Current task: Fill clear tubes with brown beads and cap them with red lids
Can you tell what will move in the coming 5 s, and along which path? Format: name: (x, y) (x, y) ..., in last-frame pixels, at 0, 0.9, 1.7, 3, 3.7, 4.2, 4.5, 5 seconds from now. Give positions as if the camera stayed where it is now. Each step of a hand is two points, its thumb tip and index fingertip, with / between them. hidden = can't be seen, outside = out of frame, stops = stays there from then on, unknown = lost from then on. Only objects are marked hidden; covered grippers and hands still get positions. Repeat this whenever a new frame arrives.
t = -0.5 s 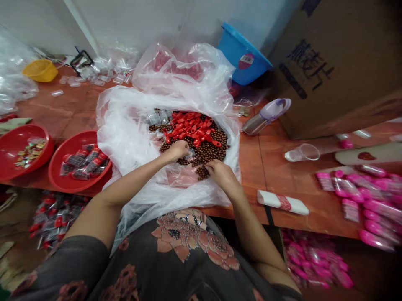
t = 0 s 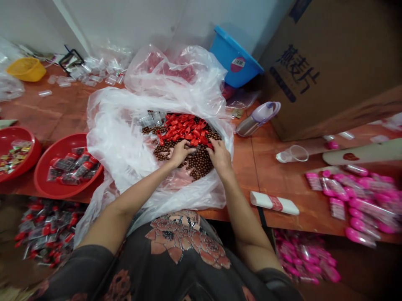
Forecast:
clear plastic tube: (189, 149) (193, 162) (183, 167) (178, 180) hidden hidden hidden hidden
red lid: (209, 145) (203, 153) (191, 161) (180, 170) hidden hidden hidden hidden
clear plastic tube: hidden hidden hidden hidden hidden (154, 119) (160, 135) (174, 149)
red lid: hidden hidden hidden hidden hidden (160, 137) (174, 139) (200, 155)
left hand: (197, 150)/(192, 147) (194, 167)/(193, 160) (190, 174)/(192, 167) (177, 158)/(185, 174) (69, 128)/(73, 132) (153, 124)/(153, 121) (163, 138)/(163, 132) (182, 145)/(175, 145)
right hand: (209, 148)/(208, 139) (203, 158)/(203, 148) (201, 170)/(192, 162) (173, 185)/(177, 164) (181, 169)/(178, 154) (161, 146)/(157, 143) (178, 138)/(174, 134) (204, 161)/(202, 152)

